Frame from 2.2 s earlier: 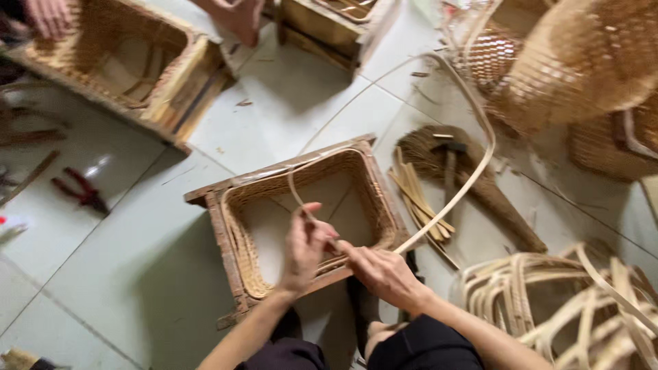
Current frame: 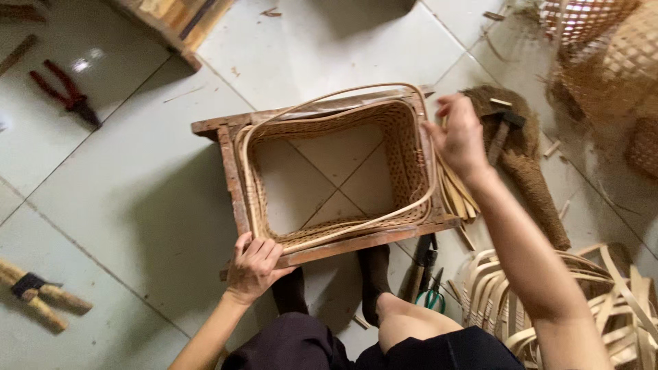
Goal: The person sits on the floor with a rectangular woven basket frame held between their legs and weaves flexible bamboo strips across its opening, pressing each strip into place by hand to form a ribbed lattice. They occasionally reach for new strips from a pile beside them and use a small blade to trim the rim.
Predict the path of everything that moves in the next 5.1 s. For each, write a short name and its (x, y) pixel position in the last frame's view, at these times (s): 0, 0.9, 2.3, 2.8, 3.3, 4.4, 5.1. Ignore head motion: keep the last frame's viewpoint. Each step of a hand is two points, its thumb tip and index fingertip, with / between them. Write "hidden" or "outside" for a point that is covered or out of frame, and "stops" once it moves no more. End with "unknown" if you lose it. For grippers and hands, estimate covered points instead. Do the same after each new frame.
wooden frame with woven basket: (331, 180) (326, 184) (320, 165) (321, 166) (323, 157) (322, 172) (318, 169)
bamboo rim hoop: (335, 168) (328, 168) (325, 158) (326, 159) (329, 149) (326, 166) (322, 164)
left hand: (292, 269)/(277, 251) (291, 272)/(276, 254) (293, 253)/(276, 232) (290, 249)/(277, 226) (304, 238)/(286, 222) (303, 252)/(281, 233) (301, 253)/(278, 234)
right hand: (433, 118)/(425, 120) (409, 124)/(419, 119) (413, 221)/(404, 199) (408, 220)/(403, 204) (411, 210)/(409, 193) (368, 226)/(366, 213) (347, 214)/(345, 209)

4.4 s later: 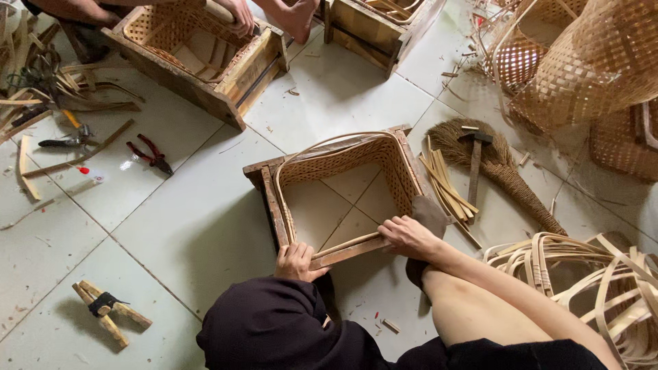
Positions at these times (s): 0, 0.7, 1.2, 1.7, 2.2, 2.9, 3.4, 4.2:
wooden frame with woven basket: (341, 197) (338, 198) (340, 202) (345, 206) (344, 214) (347, 214) (347, 213) (341, 219)
bamboo rim hoop: (344, 192) (341, 194) (344, 197) (345, 198) (346, 211) (349, 211) (348, 211) (343, 216)
left hand: (333, 266)/(313, 249) (332, 268)/(311, 250) (329, 270)/(310, 255) (329, 279)/(312, 260) (277, 203)/(271, 202) (275, 211)/(259, 212) (282, 205)/(267, 202) (341, 177)/(347, 168)
right hand: (387, 242)/(383, 231) (368, 238)/(366, 235) (429, 229)/(415, 222) (336, 145)/(328, 140) (339, 165)/(337, 161) (350, 192)/(348, 189) (343, 182)/(342, 181) (417, 199)/(427, 185)

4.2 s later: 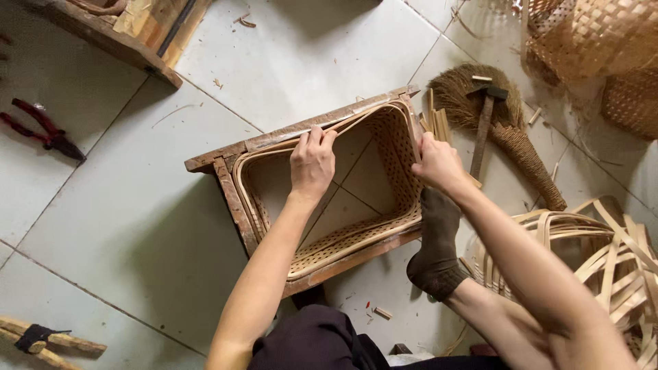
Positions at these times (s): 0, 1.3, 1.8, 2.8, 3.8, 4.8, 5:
wooden frame with woven basket: (324, 193) (320, 192) (321, 188) (326, 200) (329, 205) (309, 209) (307, 209)
bamboo rim hoop: (327, 190) (323, 190) (324, 186) (329, 199) (330, 204) (309, 209) (307, 209)
left hand: (323, 143)/(331, 132) (337, 163)/(332, 165) (336, 151)/(332, 147) (345, 150)/(316, 115) (344, 147)/(318, 130) (359, 250)/(354, 247) (358, 252)/(353, 249)
right hand: (413, 164)/(425, 147) (411, 142)/(414, 143) (420, 165)/(425, 153) (326, 277)/(329, 266) (321, 272)/(327, 262) (414, 226)/(421, 221) (415, 235)/(423, 220)

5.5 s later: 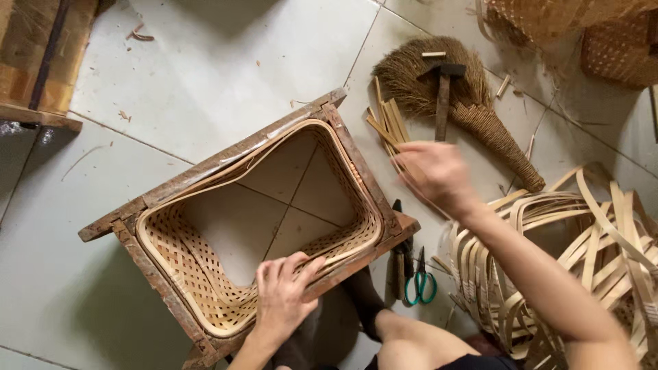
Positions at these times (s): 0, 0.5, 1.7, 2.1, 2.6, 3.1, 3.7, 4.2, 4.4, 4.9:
wooden frame with woven basket: (257, 226) (211, 189) (262, 191) (258, 209) (256, 214) stops
bamboo rim hoop: (259, 226) (211, 190) (262, 190) (260, 207) (257, 212) stops
knife with wooden handle: (397, 257) (397, 257) (411, 250) (447, 237) (399, 222) (423, 219) (432, 285) (415, 287) (426, 286) (434, 303)
flat bamboo strip: (416, 187) (390, 169) (415, 201) stops
left hand: (317, 298)/(319, 258) (228, 282)/(244, 237) (364, 233)/(356, 215) (321, 150)/(318, 142) (351, 140)/(325, 136) (349, 145)/(330, 135) (360, 183)/(339, 159) (366, 194)/(341, 157) stops
right hand: (400, 186)/(399, 179) (426, 200)/(429, 194) (383, 222)/(398, 199) (412, 200)/(416, 194) (360, 177)/(369, 175) (364, 177)/(366, 180) (382, 224)/(389, 222) (373, 225)/(381, 226) (375, 220)/(382, 221) (382, 242)/(390, 240)

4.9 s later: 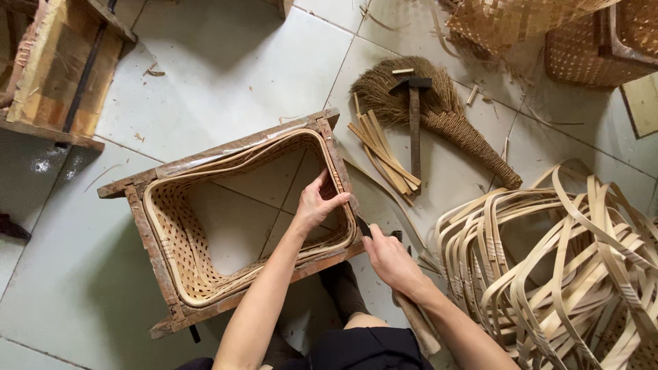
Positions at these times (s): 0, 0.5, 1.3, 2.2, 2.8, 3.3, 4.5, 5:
wooden frame with woven basket: (249, 220) (251, 218) (247, 222) (249, 220) (256, 214) (268, 190) (201, 195) (207, 189)
bamboo rim hoop: (250, 218) (252, 216) (249, 220) (251, 218) (257, 212) (268, 189) (201, 193) (206, 187)
knife with wooden handle: (396, 280) (390, 280) (405, 277) (393, 270) (403, 243) hidden (376, 258) (376, 258)
left hand: (348, 197)/(330, 166) (351, 196)/(329, 166) (351, 196)/(327, 168) (351, 194)/(334, 165) (352, 189)/(332, 162) (334, 225)/(324, 213) (281, 248)/(285, 230) (316, 247)/(298, 228)
right hand: (365, 240)/(373, 239) (365, 245)/(374, 245) (369, 235)/(377, 231) (359, 224)/(368, 223) (366, 212)/(367, 219) (402, 209)/(403, 210) (411, 216)/(414, 212) (403, 197)/(407, 193)

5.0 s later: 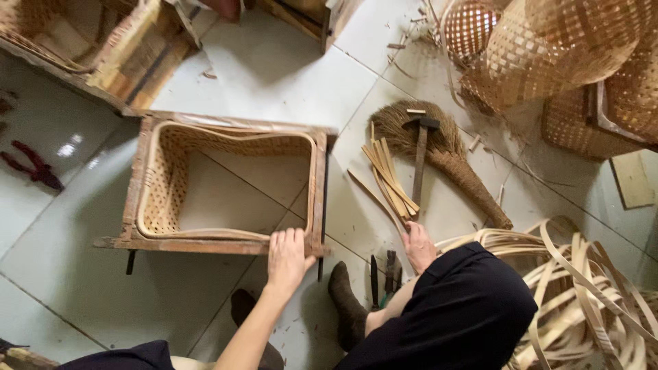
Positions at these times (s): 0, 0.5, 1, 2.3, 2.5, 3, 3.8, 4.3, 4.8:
wooden frame with woven basket: (228, 185) (250, 218) (262, 212) (241, 228) stops
bamboo rim hoop: (228, 183) (250, 215) (262, 209) (241, 226) stops
flat bamboo strip: (386, 209) (380, 205) (408, 173) (264, 187) (263, 188) (268, 198) (261, 204) (239, 215) (259, 192)
flat bamboo strip: hidden hidden (360, 186) (360, 186) (360, 186) (360, 186) (360, 186) (375, 209) (356, 140)
left hand: (314, 258)/(302, 236) (298, 295)/(298, 287) (323, 264)/(315, 261) (316, 222)/(314, 219) (311, 221)/(308, 214) (299, 221)/(289, 205) (321, 252)/(322, 258) (286, 296)/(291, 288) (308, 248)/(286, 219)
right hand: (402, 229)/(406, 226) (398, 221)/(402, 218) (458, 148)/(458, 147) (205, 153)/(223, 152) (216, 158)/(221, 151) (227, 173)/(229, 169) (371, 149)/(371, 146) (391, 242)/(403, 240) (430, 167)/(414, 159)

